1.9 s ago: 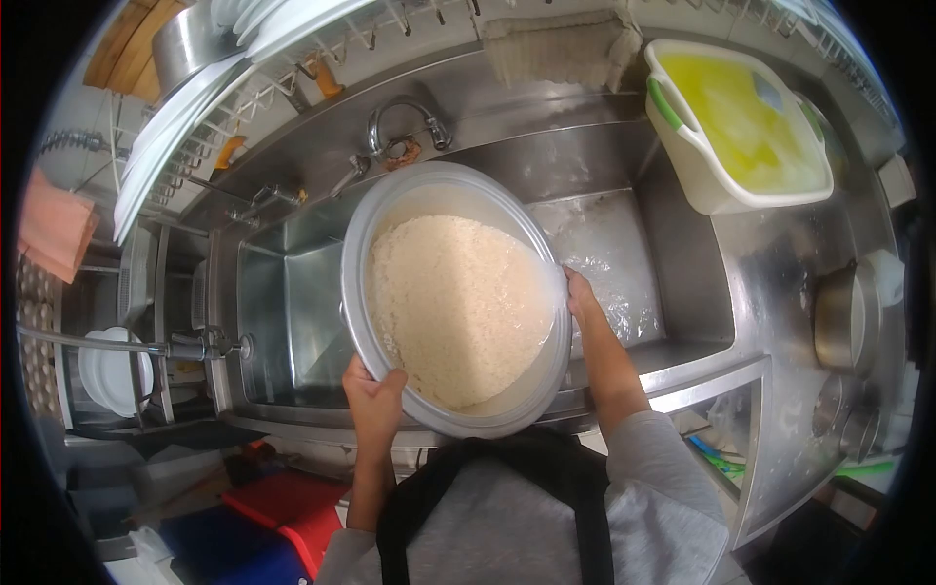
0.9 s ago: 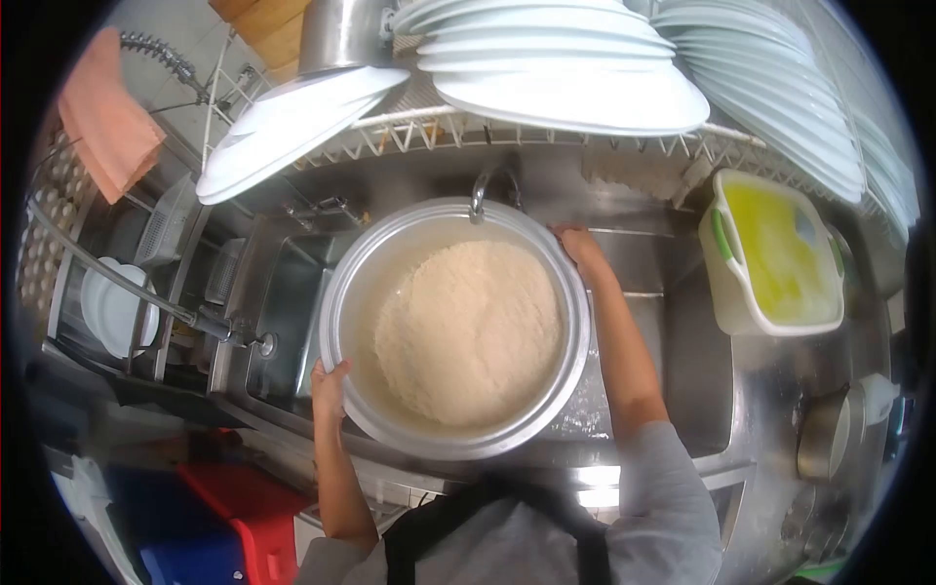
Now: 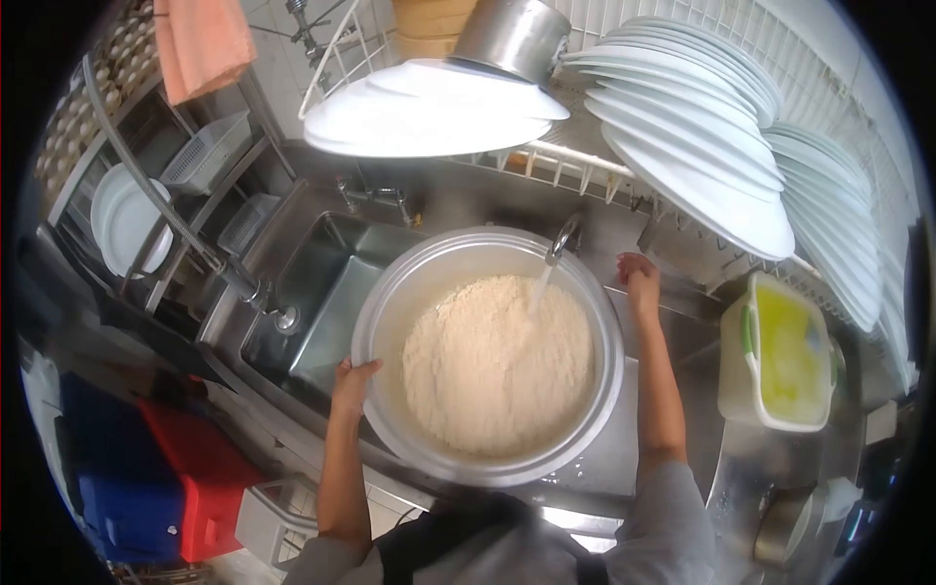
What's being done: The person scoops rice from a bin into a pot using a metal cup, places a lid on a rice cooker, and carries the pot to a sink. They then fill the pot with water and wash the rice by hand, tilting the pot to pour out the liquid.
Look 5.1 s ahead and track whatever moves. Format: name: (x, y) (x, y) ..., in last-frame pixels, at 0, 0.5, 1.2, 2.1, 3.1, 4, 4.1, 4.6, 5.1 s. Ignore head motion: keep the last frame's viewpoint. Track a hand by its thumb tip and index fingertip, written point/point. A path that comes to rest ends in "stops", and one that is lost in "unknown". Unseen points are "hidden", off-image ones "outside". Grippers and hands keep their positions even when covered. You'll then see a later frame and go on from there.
large metal rice pot: (487, 355) (478, 362) (480, 362) (483, 362) (471, 360) (467, 358) stops
right hand: (626, 259)/(616, 261) (532, 278)/(532, 271) (522, 320)/(521, 324) (550, 343)/(546, 333) (513, 288)/(524, 282) (471, 330)/(487, 308) (505, 326)/(523, 303) (430, 435)/(459, 414) (509, 330)/(529, 310)

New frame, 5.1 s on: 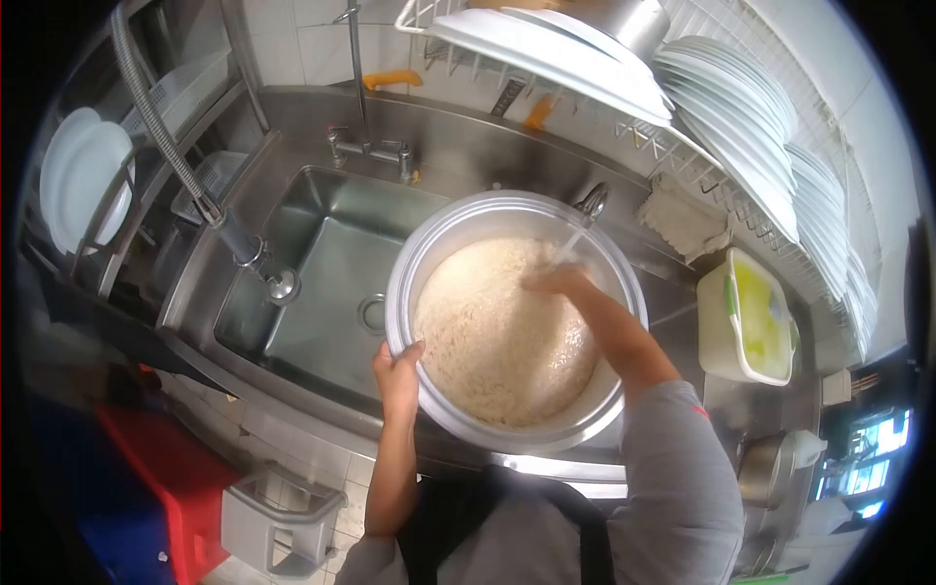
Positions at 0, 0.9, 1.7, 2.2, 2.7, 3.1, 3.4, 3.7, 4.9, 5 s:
right hand: (526, 291)/(539, 272) (472, 309)/(487, 296) (448, 384)/(439, 363) (484, 299)/(490, 278) (468, 413)/(463, 387) (455, 297)/(468, 277) (531, 301)/(540, 284) (539, 403)/(528, 399) (503, 405)/(492, 398) (476, 399)/(466, 391)

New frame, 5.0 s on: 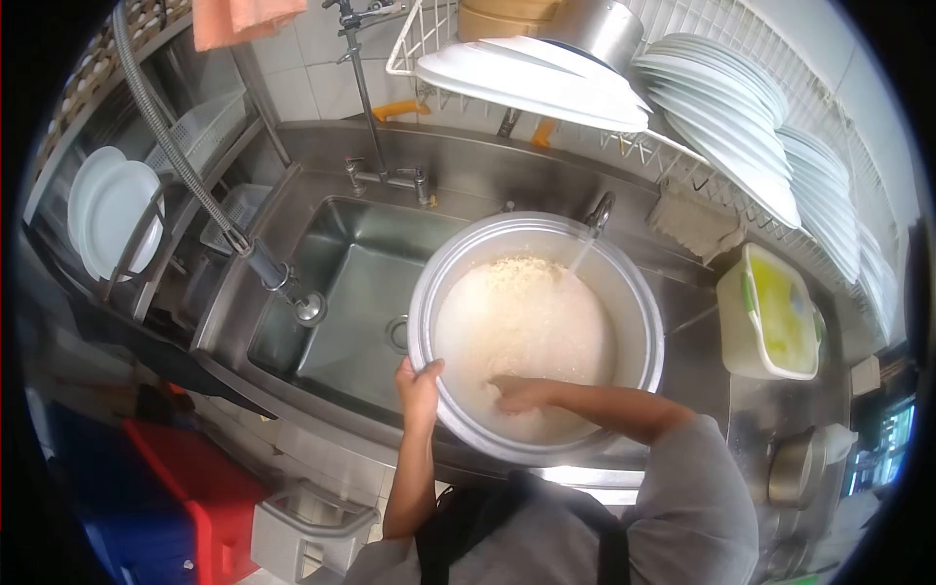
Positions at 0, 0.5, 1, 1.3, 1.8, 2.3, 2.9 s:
right hand: (495, 408)/(486, 402) (510, 284)/(524, 268) (506, 417)/(500, 389) (457, 353)/(458, 333) (544, 317)/(541, 312) (477, 397)/(477, 377) (547, 285)/(534, 270)

